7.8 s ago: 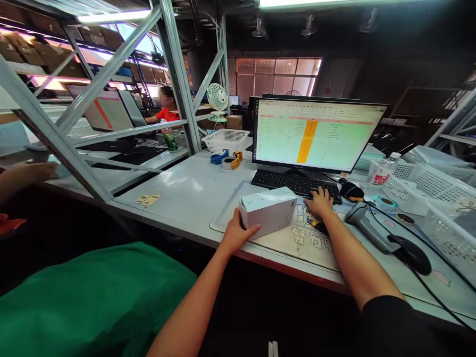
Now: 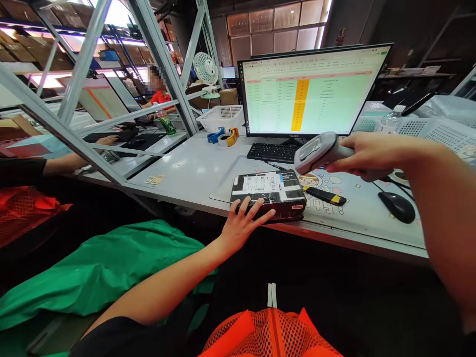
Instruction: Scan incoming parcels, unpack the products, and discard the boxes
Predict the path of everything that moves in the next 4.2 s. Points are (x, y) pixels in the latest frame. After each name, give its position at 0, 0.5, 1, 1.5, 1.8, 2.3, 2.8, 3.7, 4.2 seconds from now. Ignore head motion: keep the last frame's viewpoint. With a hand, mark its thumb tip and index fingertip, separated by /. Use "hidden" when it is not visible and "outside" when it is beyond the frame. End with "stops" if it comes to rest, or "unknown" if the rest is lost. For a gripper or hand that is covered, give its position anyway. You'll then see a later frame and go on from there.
gray barcode scanner: (324, 152) (343, 163) (350, 176) (355, 185) stops
black patterned cardboard parcel: (268, 194) (267, 194) (265, 193) (266, 194) (266, 193) (259, 170) (268, 183) (225, 181) (224, 183)
black and yellow utility knife: (324, 195) (324, 195) (324, 195) (324, 195) (324, 195) (313, 181) (305, 170) (254, 174) (251, 176)
left hand: (249, 219)/(274, 210) (253, 219)/(273, 212) (252, 219)/(273, 211) (253, 220)/(273, 212) (252, 217)/(272, 206) (249, 181)/(252, 153) (252, 216)/(227, 171) (231, 190)/(225, 155) (231, 187)/(224, 157)
right hand: (327, 164)/(343, 170) (340, 173)/(348, 171) (320, 164)/(321, 158) (307, 162)/(308, 158) (302, 166)/(304, 161) (315, 185)/(309, 180) (293, 157)/(292, 160) (255, 183)/(242, 158) (254, 192)/(242, 167)

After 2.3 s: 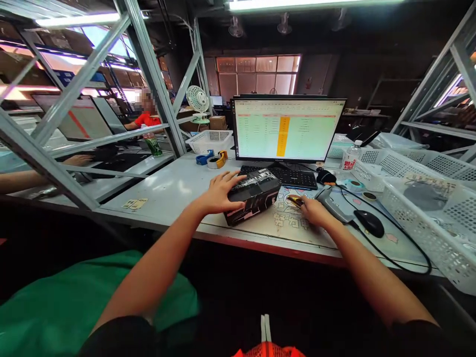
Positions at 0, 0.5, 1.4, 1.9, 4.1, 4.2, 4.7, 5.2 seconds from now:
black patterned cardboard parcel: (252, 193) (260, 206) (221, 205) (219, 206) (256, 203) (251, 204) (242, 209) (249, 204)
black and yellow utility knife: (299, 201) (292, 192) (246, 199) (242, 200) hidden (288, 192) (277, 192) (304, 215)
left hand: (242, 204)/(245, 177) (246, 239)/(221, 194) (226, 213)/(221, 180) (225, 211)/(221, 182) (239, 228)/(224, 197) (239, 226)/(222, 196) (238, 226)/(224, 197) (229, 225)/(220, 194)
right hand: (301, 205)/(296, 201) (281, 180)/(280, 183) (249, 206)/(237, 182) (248, 215)/(236, 191) unknown

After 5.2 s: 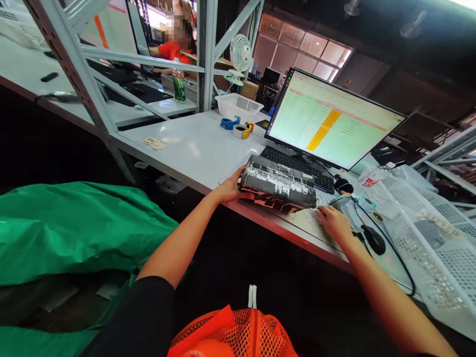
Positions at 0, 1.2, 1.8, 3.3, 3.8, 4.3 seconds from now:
black patterned cardboard parcel: (278, 185) (274, 185) (278, 189) (457, 294) hidden hidden
black and yellow utility knife: (320, 214) hidden hidden (337, 228) stops
left hand: (254, 198)/(250, 166) (283, 194)/(276, 184) (276, 192)/(276, 175) unknown
right hand: (318, 214)/(319, 214) (280, 171)/(279, 168) (277, 160)/(286, 172) outside unknown

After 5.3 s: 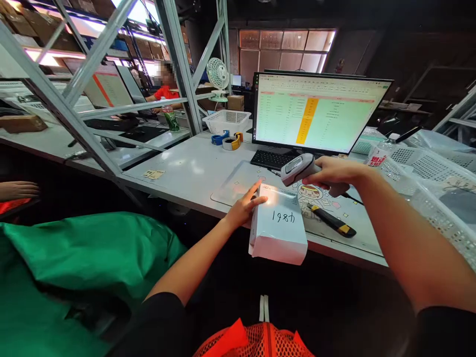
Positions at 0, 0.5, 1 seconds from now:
gray barcode scanner: (302, 169) (329, 187) (348, 200)
pink and white box with round product picture: (278, 224) (272, 184) (263, 179)
left hand: (255, 207)/(265, 199) (259, 201)/(251, 185) (260, 197)/(248, 186)

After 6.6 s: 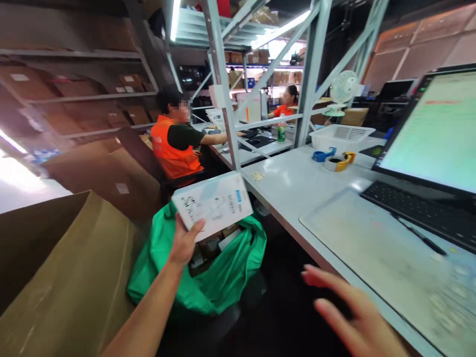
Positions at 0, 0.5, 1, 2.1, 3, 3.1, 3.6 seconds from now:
white box with blue and black print: (213, 203) (408, 239) (402, 233) (402, 235) (399, 235) (401, 236) (399, 232)
left hand: (200, 219)/(191, 208) (383, 252)/(365, 216) (380, 249)/(362, 216) (380, 247)/(361, 217) (378, 246)/(360, 216) (379, 247)/(361, 217) (362, 240)/(361, 212)
right hand: (319, 307)/(309, 272) outside outside outside outside outside outside

